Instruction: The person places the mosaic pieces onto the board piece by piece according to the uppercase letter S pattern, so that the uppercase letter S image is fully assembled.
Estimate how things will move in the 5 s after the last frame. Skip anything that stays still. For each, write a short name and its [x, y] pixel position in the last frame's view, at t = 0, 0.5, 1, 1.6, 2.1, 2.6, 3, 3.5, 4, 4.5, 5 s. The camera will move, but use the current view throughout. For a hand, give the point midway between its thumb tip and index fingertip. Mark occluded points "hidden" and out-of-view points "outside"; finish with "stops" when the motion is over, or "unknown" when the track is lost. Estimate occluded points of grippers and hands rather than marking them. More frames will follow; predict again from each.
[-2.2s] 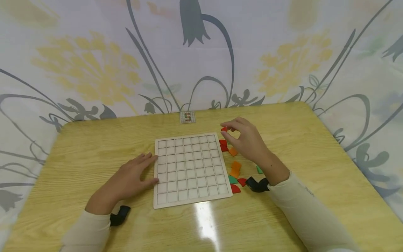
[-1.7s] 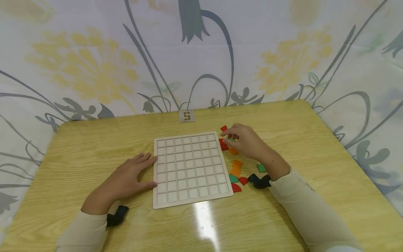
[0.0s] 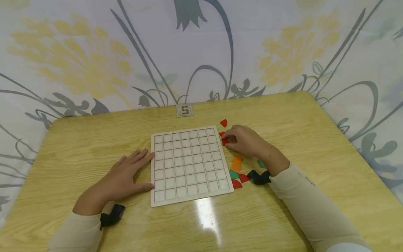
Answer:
red quarter-circle mosaic piece: [224, 142] [226, 142] [228, 142] [226, 137] [213, 131] [201, 127] [198, 121] [197, 129] [197, 134] [199, 138] [199, 139]
right hand: [224, 144] [226, 144] [228, 143] [225, 138] [212, 132] [201, 129] [196, 123] [196, 130] [195, 136] [197, 140] [197, 141]

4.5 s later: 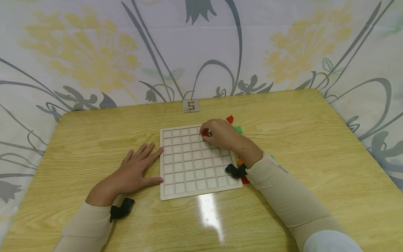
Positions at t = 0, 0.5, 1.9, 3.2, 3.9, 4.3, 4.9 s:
right hand: [203, 136] [203, 137] [202, 137] [224, 137] [239, 143] [242, 145] [244, 147]

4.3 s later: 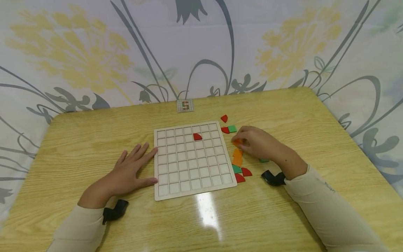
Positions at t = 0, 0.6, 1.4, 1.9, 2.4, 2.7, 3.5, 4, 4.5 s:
orange square mosaic piece: [237, 141] [238, 143] [239, 143] [226, 136] [209, 131] [201, 130] [189, 130] [191, 135] [191, 137]
right hand: [237, 144] [238, 145] [238, 146] [226, 138] [209, 136] [201, 133] [188, 133] [190, 138] [190, 138]

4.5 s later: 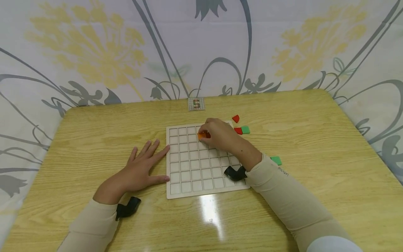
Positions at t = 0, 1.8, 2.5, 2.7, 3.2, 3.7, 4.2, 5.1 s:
right hand: [201, 138] [201, 137] [201, 138] [201, 137] [205, 132] [224, 120] [232, 118] [236, 121]

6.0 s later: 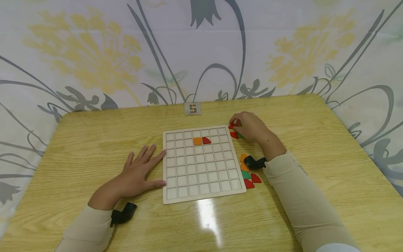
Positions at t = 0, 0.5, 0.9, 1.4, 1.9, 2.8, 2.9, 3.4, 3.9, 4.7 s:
red quarter-circle mosaic piece: [232, 126] [233, 125] [233, 126] [233, 125] [229, 122] [211, 125] [207, 125] [193, 128] [189, 133] [189, 140]
right hand: [233, 126] [234, 126] [234, 126] [234, 125] [228, 120] [210, 125] [207, 125] [195, 128] [191, 135] [191, 139]

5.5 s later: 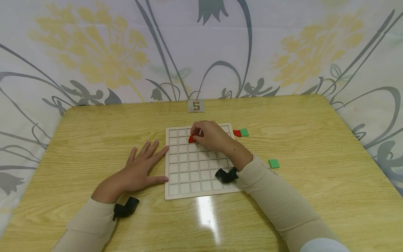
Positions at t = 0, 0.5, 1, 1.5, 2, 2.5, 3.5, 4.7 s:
right hand: [193, 137] [193, 139] [192, 139] [192, 139] [206, 132] [227, 133] [244, 132] [242, 132]

